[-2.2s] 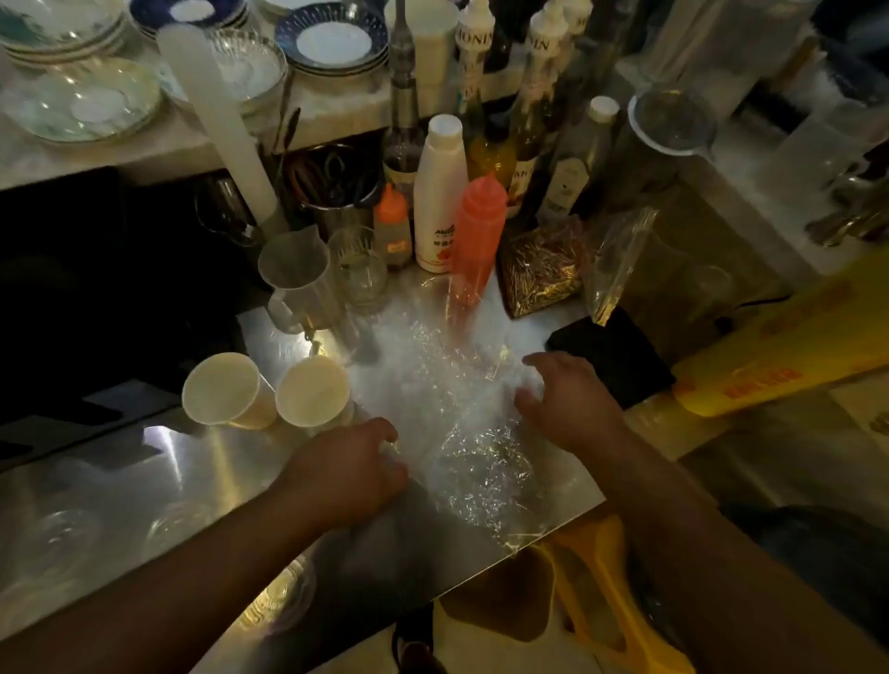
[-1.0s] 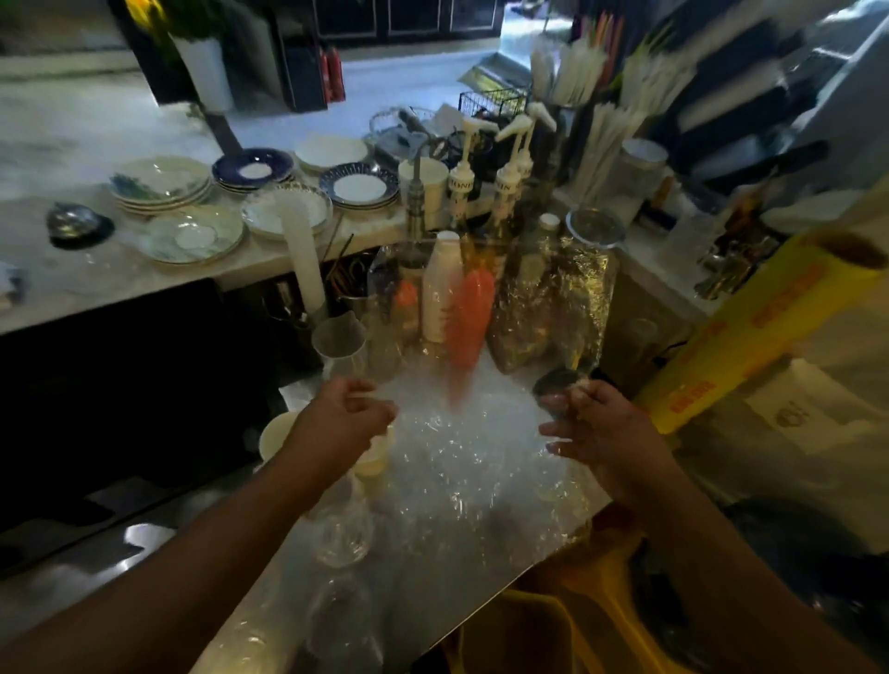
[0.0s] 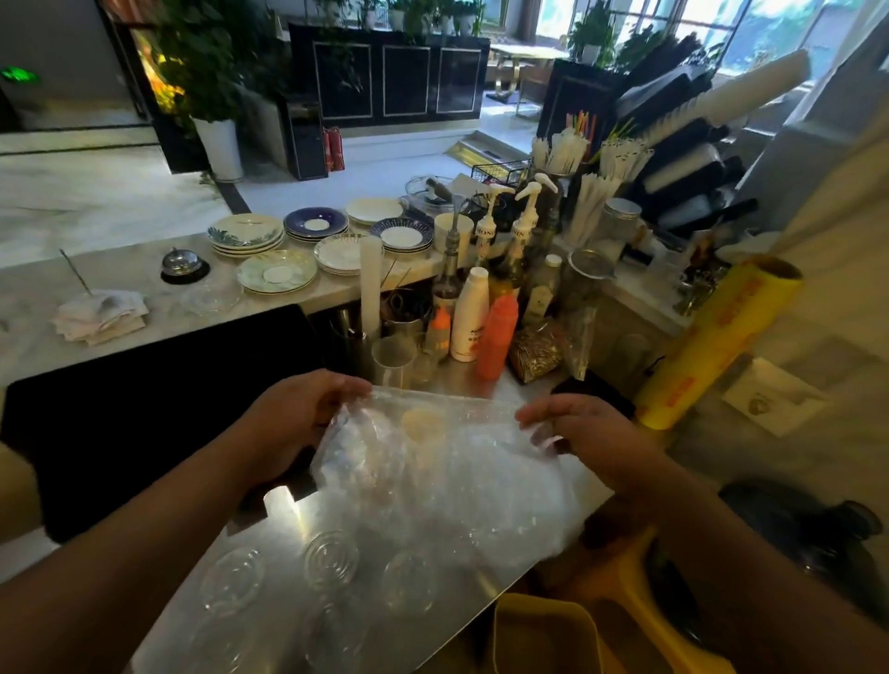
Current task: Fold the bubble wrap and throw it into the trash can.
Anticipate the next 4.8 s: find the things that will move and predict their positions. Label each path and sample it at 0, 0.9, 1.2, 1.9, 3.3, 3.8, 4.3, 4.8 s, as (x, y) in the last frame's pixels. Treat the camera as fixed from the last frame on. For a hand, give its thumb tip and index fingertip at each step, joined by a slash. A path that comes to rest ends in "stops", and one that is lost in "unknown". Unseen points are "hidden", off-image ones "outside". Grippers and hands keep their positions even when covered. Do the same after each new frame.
clear bubble wrap sheet: (444, 472) (582, 360) (622, 355) (641, 396) (654, 476) (638, 527) (606, 565) (565, 605)
left hand: (351, 385)/(372, 394) (575, 352)/(523, 286) (595, 361)/(561, 347) (591, 387)/(600, 376) (652, 451)/(632, 425) (594, 490)/(578, 467) (583, 495)/(570, 471) (579, 498)/(568, 471)
right hand: (547, 429)/(519, 421) (618, 381)/(611, 378) (649, 370)/(636, 367) (681, 391)/(669, 381) (658, 488)/(671, 492) (666, 540)/(661, 539) (630, 576)/(624, 576) (583, 609)/(585, 611)

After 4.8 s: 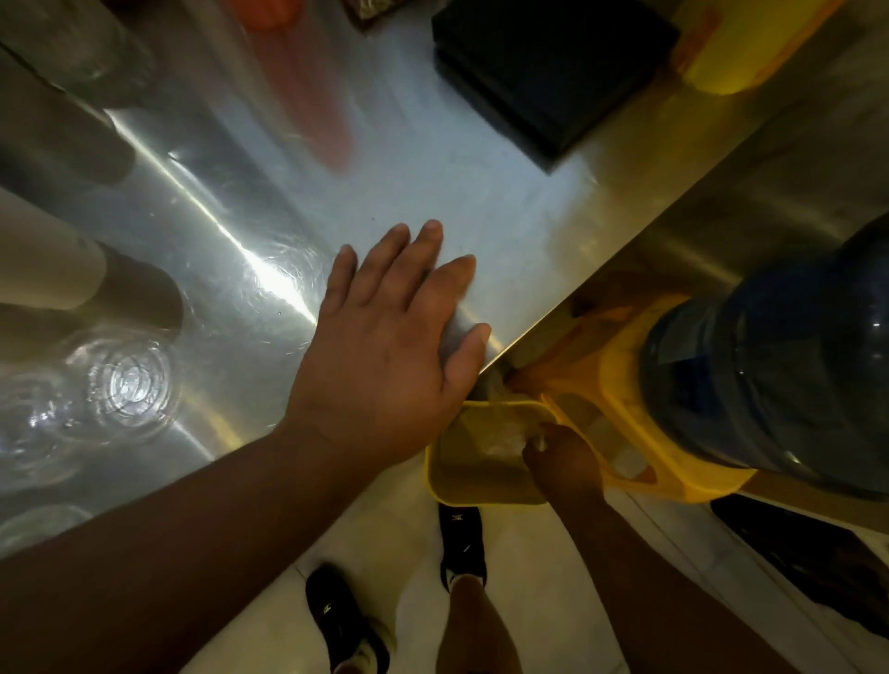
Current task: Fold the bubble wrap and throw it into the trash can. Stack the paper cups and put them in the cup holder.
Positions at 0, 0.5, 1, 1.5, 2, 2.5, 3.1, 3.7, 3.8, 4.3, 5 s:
white paper cup: (42, 257) (42, 257) (42, 257) (42, 257) (42, 257) (42, 257) (42, 257) (1, 240) (11, 247) (1, 214) hidden
left hand: (475, 327)/(457, 257) (475, 326)/(453, 258) (472, 328)/(454, 260) (460, 353)/(453, 272) (186, 586)/(201, 515) outside outside outside outside outside outside
right hand: (528, 442)/(532, 441) (514, 451)/(516, 445) (511, 467)/(516, 450) (524, 483)/(533, 453) (501, 495)/(498, 441) outside/(76, 400) outside outside outside outside unknown

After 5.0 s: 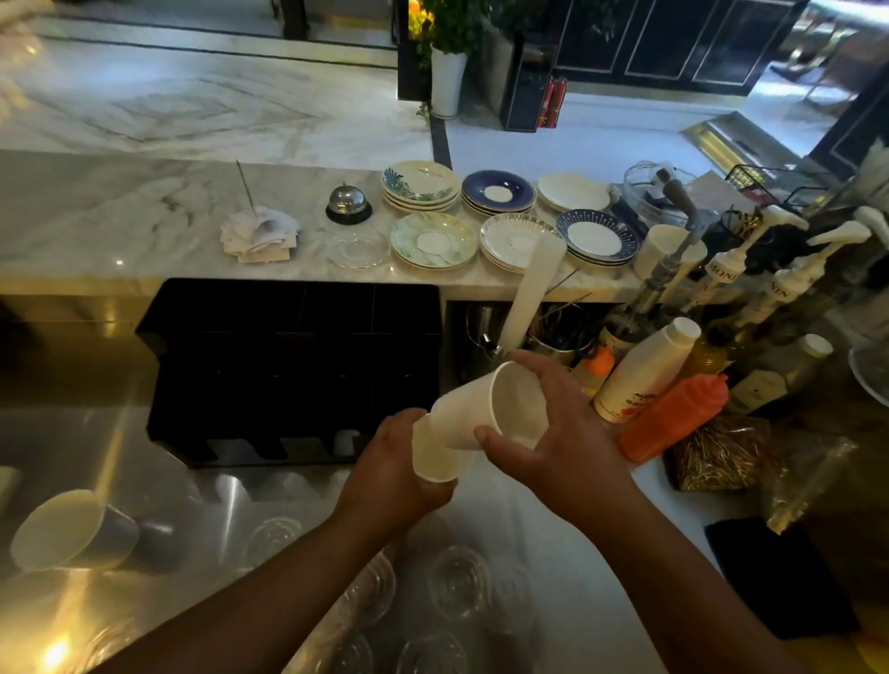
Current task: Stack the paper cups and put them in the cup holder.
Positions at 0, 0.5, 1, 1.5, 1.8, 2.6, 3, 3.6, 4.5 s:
white paper cup: (436, 450) (351, 417) (246, 423) (141, 454) (113, 472) (75, 459) (84, 433) (149, 414) (191, 403)
white paper cup: (486, 409) (368, 407) (272, 410) (190, 426) (169, 439) (134, 428) (148, 402) (189, 401) (216, 393)
white paper cup: (72, 532) (72, 532) (72, 532) (72, 532) (63, 535) (56, 503) (91, 460) (129, 430) (170, 413)
left hand: (463, 479)/(435, 418) (361, 453)/(334, 375) (258, 464)/(215, 377) (94, 528)/(5, 462) (72, 561)/outside (60, 527)/(17, 480) (103, 490)/(53, 429) (125, 481)/(93, 389) (188, 448)/(153, 364)
right hand: (479, 439)/(514, 351) (309, 455)/(341, 352) (162, 477)/(209, 354) (90, 493)/(126, 374) (48, 510)/(93, 389) (4, 505)/(37, 372) (29, 472)/(48, 340) (54, 477)/(108, 338) (114, 455)/(161, 323)

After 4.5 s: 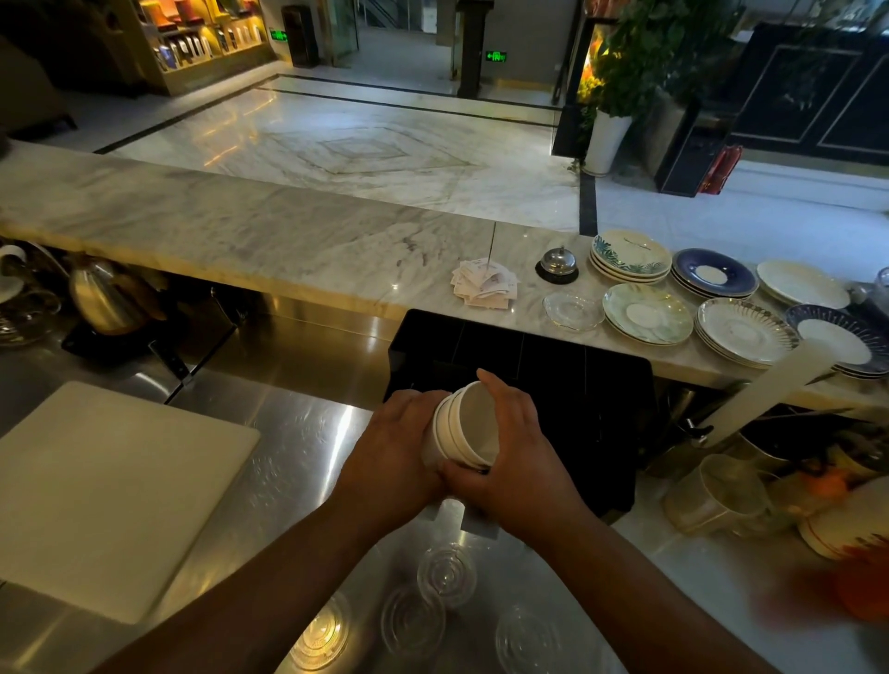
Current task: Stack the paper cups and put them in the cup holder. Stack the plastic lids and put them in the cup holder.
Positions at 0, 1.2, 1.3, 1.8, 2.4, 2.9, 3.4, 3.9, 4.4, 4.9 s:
white paper cup: (456, 428) (423, 314) (423, 320) (425, 335) (421, 350) (420, 370) stops
white paper cup: (474, 424) (427, 302) (426, 311) (427, 326) (421, 340) (420, 362) stops
white paper cup: (442, 434) (414, 326) (416, 332) (423, 348) (421, 363) (420, 383) stops
clear plastic lid: (446, 575) (446, 575) (446, 575) (446, 575) (446, 575) (446, 575) (446, 575) (446, 575) (459, 580) (476, 569)
left hand: (468, 472)/(450, 392) (428, 338)/(408, 300) (425, 347)/(407, 308) (419, 365)/(406, 328) (414, 375)/(399, 328) (389, 416)/(366, 353) (401, 525)/(395, 450) (470, 613)/(463, 531) (475, 625)/(478, 555) (492, 621)/(487, 545)
right hand: (435, 466)/(481, 365) (412, 329)/(429, 266) (412, 334)/(427, 274) (415, 351)/(436, 294) (415, 364)/(430, 311) (417, 394)/(432, 332) (497, 516)/(530, 448) outside/(653, 605) outside/(652, 637) outside/(679, 654)

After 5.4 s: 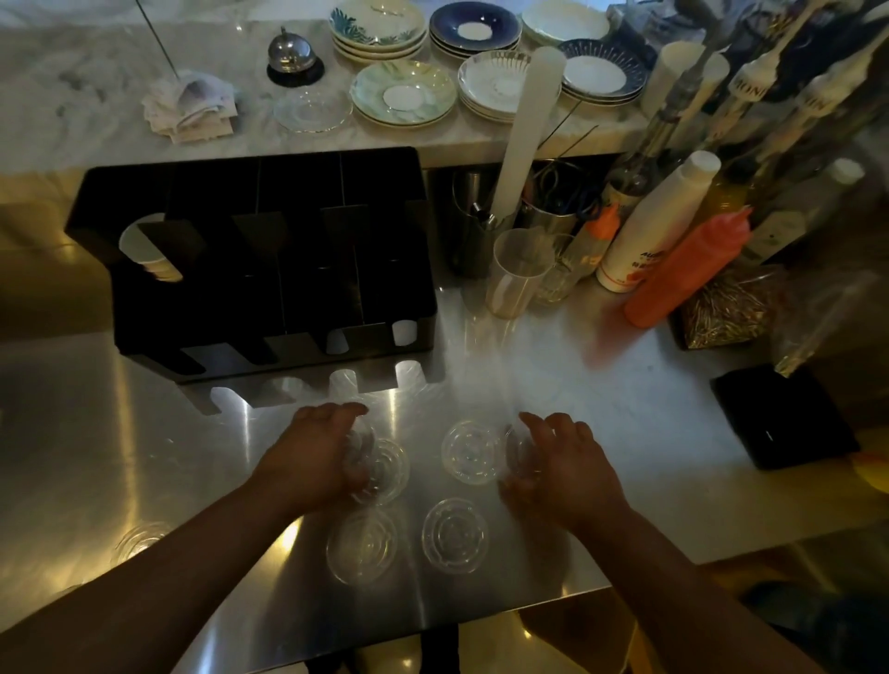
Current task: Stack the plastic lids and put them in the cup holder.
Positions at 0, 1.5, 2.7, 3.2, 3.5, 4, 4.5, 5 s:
clear plastic lid: (358, 447) (395, 468) (281, 505) (284, 501) (275, 506) (191, 522) (156, 551) (169, 553)
clear plastic lid: (379, 471) (394, 473) (284, 502) (287, 498) (279, 503) (198, 518) (166, 546) (177, 548)
clear plastic lid: (472, 452) (458, 449) (444, 534) (439, 529) (437, 533) (362, 536) (349, 547) (352, 547)
clear plastic lid: (518, 447) (461, 448) (437, 545) (430, 539) (427, 543) (342, 549) (325, 563) (329, 562)
clear plastic lid: (456, 535) (456, 535) (442, 542) (437, 535) (435, 535) (356, 539) (343, 551) (346, 551)
clear plastic lid: (265, 510) (265, 510) (265, 510) (265, 510) (265, 510) (222, 527) (172, 546) (183, 545)
left hand: (376, 480)/(367, 411) (406, 498)/(399, 427) (289, 553)/(287, 471) (283, 547)/(286, 468) (280, 549)/(275, 467) (188, 568)/(178, 483) (157, 601)/(145, 513) (169, 604)/(156, 517)
right hand: (505, 477)/(526, 415) (450, 479)/(461, 410) (428, 589)/(435, 499) (421, 587)/(429, 496) (419, 584)/(426, 500) (337, 596)/(341, 502) (319, 607)/(319, 512) (327, 611)/(323, 515)

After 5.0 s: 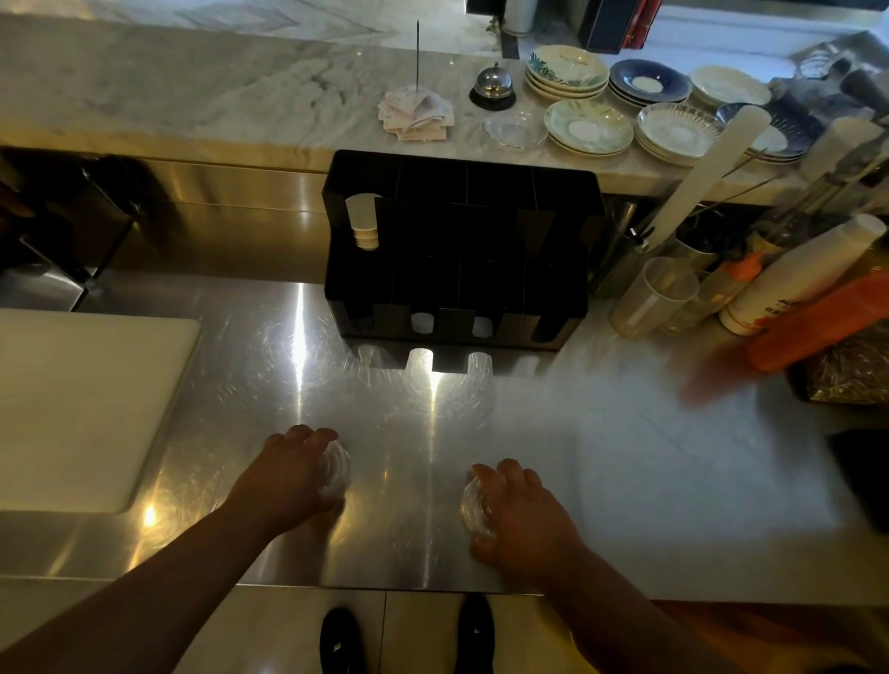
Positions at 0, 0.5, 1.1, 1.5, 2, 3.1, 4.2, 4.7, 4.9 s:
clear plastic lid: (333, 470) (335, 471) (305, 471) (248, 501) (253, 512) (414, 452) (533, 406) (517, 362) (489, 349)
clear plastic lid: (333, 470) (335, 471) (305, 471) (248, 501) (253, 512) (414, 452) (533, 406) (517, 362) (489, 349)
clear plastic lid: (476, 506) (476, 508) (461, 492) (423, 473) (417, 465) (483, 503) (557, 407) (530, 362) (499, 349)
clear plastic lid: (476, 506) (476, 508) (461, 492) (423, 473) (417, 465) (483, 503) (557, 407) (530, 362) (499, 349)
clear plastic lid: (476, 506) (476, 508) (463, 492) (430, 473) (425, 465) (477, 503) (532, 409) (513, 370) (490, 360)
clear plastic lid: (476, 506) (476, 508) (462, 492) (426, 473) (420, 465) (481, 503) (549, 408) (525, 364) (496, 353)
clear plastic lid: (333, 470) (335, 471) (306, 471) (251, 501) (256, 512) (412, 453) (525, 407) (513, 364) (487, 352)
clear plastic lid: hidden (334, 474) (313, 471) (269, 500) (276, 511) (400, 454) (480, 411) (482, 379) (470, 373)
clear plastic lid: hidden hidden hidden (236, 505) (240, 512) (423, 452) (576, 402) (549, 348) (506, 328)
left hand: (346, 506)/(336, 435) (344, 509)/(343, 431) (322, 503)/(312, 429) (262, 540)/(252, 460) (264, 551)/(262, 475) (433, 487)/(419, 408) (573, 445)/(541, 353) (560, 398)/(526, 307) (526, 393)/(501, 291)
right hand: (473, 546)/(473, 466) (472, 543)/(471, 463) (457, 530)/(456, 457) (417, 515)/(418, 435) (413, 506)/(414, 428) (491, 537)/(476, 460) (560, 384)/(515, 383) (523, 329)/(481, 344) (484, 318)/(450, 326)

